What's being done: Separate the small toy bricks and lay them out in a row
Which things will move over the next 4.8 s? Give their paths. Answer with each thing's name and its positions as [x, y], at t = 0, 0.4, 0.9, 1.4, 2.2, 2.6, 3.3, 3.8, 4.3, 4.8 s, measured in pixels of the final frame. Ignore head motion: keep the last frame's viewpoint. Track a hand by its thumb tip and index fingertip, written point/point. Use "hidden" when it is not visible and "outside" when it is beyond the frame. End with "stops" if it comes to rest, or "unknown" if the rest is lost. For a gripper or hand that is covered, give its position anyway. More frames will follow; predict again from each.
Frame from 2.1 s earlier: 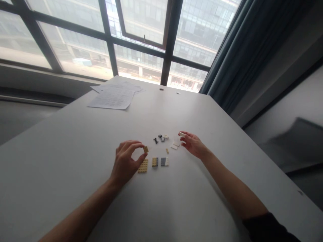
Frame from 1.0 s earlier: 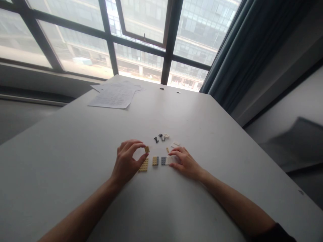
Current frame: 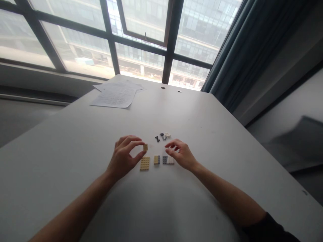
small bunch of tan bricks: [145, 147] [143, 151] [143, 151] [144, 151] [144, 151] [144, 150] [144, 150] [142, 148] [129, 161] [129, 163]
tiny tan brick: [169, 149] [169, 149] [169, 149] [169, 149] [169, 149] [169, 149] [169, 148] [167, 147] [135, 160] [134, 163]
left hand: [145, 150]/[145, 146] [142, 153]/[142, 149] [144, 154]/[142, 150] [144, 155]/[142, 150] [143, 154]/[143, 149] [142, 153]/[143, 148] [143, 152]/[144, 147] [142, 151]/[142, 147] [129, 162]/[129, 159] [130, 165]/[130, 161]
right hand: [167, 150]/[165, 149] [180, 153]/[178, 151] [180, 155]/[178, 152] [179, 158]/[176, 154] [179, 158]/[176, 155] [179, 157]/[176, 154] [170, 150]/[167, 145] [167, 149]/[166, 146] [134, 165]/[135, 160] [148, 157]/[147, 151]

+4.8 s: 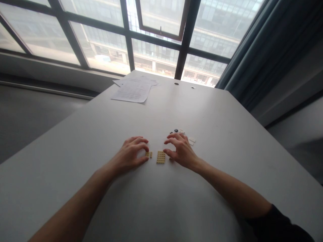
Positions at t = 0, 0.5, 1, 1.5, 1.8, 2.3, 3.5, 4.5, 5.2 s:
small bunch of tan bricks: [147, 155] [149, 154] [153, 154] [159, 155] [162, 155] stops
tiny tan brick: [151, 155] [151, 155] [155, 155] [160, 155] [163, 156] stops
large block of tan bricks: [161, 157] [161, 157] [161, 157] [166, 157] [169, 157] [169, 157] [172, 156] stops
left hand: [147, 157]/[147, 153] [150, 157]/[150, 153] [154, 155]/[154, 153] [159, 156]/[159, 155] [162, 157]/[162, 154] [162, 156]/[162, 154] [162, 156]/[162, 153] [162, 156]/[162, 153] [162, 155]/[161, 149]
right hand: [164, 151]/[164, 145] [194, 150]/[193, 146] [191, 161]/[188, 154] [181, 169]/[178, 158] [183, 170]/[180, 158] [181, 171]/[179, 158] [189, 158]/[186, 151] [176, 160]/[175, 152] [196, 141]/[191, 137]

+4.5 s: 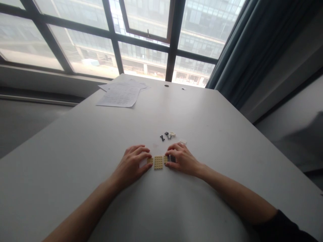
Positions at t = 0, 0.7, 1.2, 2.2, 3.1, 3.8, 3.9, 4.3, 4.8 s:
smooth white tile: [183, 142] [183, 142] [182, 141] [196, 142] [185, 174] [181, 166] stops
smooth white tile: [181, 145] [181, 145] [181, 145] hidden [177, 177] [178, 169] stops
left hand: [151, 162]/[152, 158] [151, 161]/[150, 154] [150, 160]/[149, 154] [185, 146]/[183, 146] [177, 183]/[179, 175] [179, 187]/[180, 173] [179, 187]/[181, 173] unknown
right hand: [166, 165]/[165, 156] [187, 143]/[181, 140] [184, 146]/[178, 142] [199, 141]/[192, 140] [187, 177]/[183, 172] [186, 177]/[180, 169] [186, 177]/[180, 169] [186, 177]/[181, 169] [190, 162]/[186, 154]

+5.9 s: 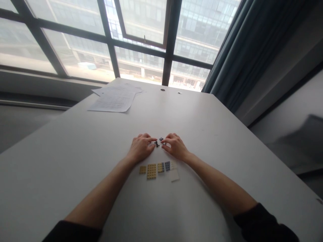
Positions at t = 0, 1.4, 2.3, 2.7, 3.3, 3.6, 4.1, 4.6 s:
small black piece: [156, 143] [152, 147] [166, 158] stops
small black piece: [157, 146] [157, 148] [170, 158] stops
small gray brick: [164, 144] [164, 144] [164, 144] [164, 144] [164, 144] [162, 146] [161, 151] [159, 153]
small gray brick: [166, 144] [166, 144] [166, 144] [166, 144] [166, 144] [167, 146] [166, 150] [165, 152]
left hand: [155, 144]/[157, 140] [151, 146]/[151, 146] [164, 155]/[163, 157] [164, 156]/[164, 159] [160, 145]/[163, 142] [159, 146]/[163, 145] [160, 150]/[159, 150] [156, 153]/[160, 151]
right hand: [163, 146]/[161, 143] [158, 147]/[159, 147] [169, 157]/[171, 157] [169, 157]/[170, 157] [169, 144]/[166, 141] [169, 144]/[165, 144] [168, 148]/[166, 148] [168, 150]/[165, 149]

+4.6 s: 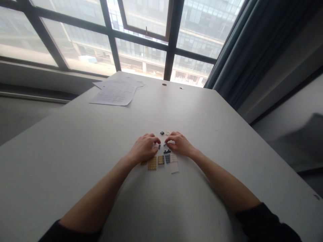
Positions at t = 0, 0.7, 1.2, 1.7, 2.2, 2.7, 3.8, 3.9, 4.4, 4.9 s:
small gray brick: [165, 145] [168, 144] [168, 143] [170, 140] [169, 141] [173, 143] [164, 147] stops
left hand: [156, 146]/[161, 144] [159, 146]/[161, 145] [160, 147]/[161, 145] [160, 146]/[162, 145] [160, 147]/[162, 145] [160, 147]/[162, 145] [161, 146]/[162, 146] [161, 146]/[162, 146] [161, 137]/[161, 132] [161, 139]/[163, 138]
right hand: [168, 144]/[165, 143] [170, 143]/[167, 146] [170, 143]/[167, 144] [172, 140]/[169, 140] [170, 141]/[168, 141] [174, 144]/[171, 141] [166, 145]/[164, 146] [166, 146]/[164, 146] [172, 135]/[171, 132] [173, 139]/[171, 138]

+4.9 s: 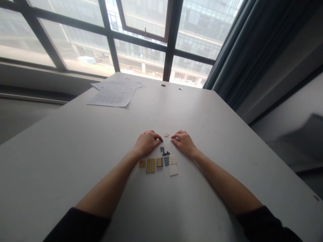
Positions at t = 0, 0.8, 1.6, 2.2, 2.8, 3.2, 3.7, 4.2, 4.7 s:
small white piece: [171, 138] [170, 146] [173, 153] stops
small cream-white piece: [167, 135] [167, 135] [167, 135] [167, 135] [170, 141] [172, 150] stops
left hand: [160, 141]/[162, 140] [151, 140]/[151, 139] [139, 140]/[139, 139] [139, 140]/[140, 140] [140, 141]/[140, 141] [139, 141]/[140, 141] [136, 138]/[137, 138] [132, 138]/[132, 135] [130, 146]/[131, 142]
right hand: [172, 140]/[170, 139] [172, 147]/[170, 146] [175, 152]/[173, 152] [174, 146]/[172, 145] [171, 141]/[170, 141] [172, 149]/[171, 149] [187, 148]/[184, 148] [196, 157]/[193, 157] [189, 167]/[187, 157]

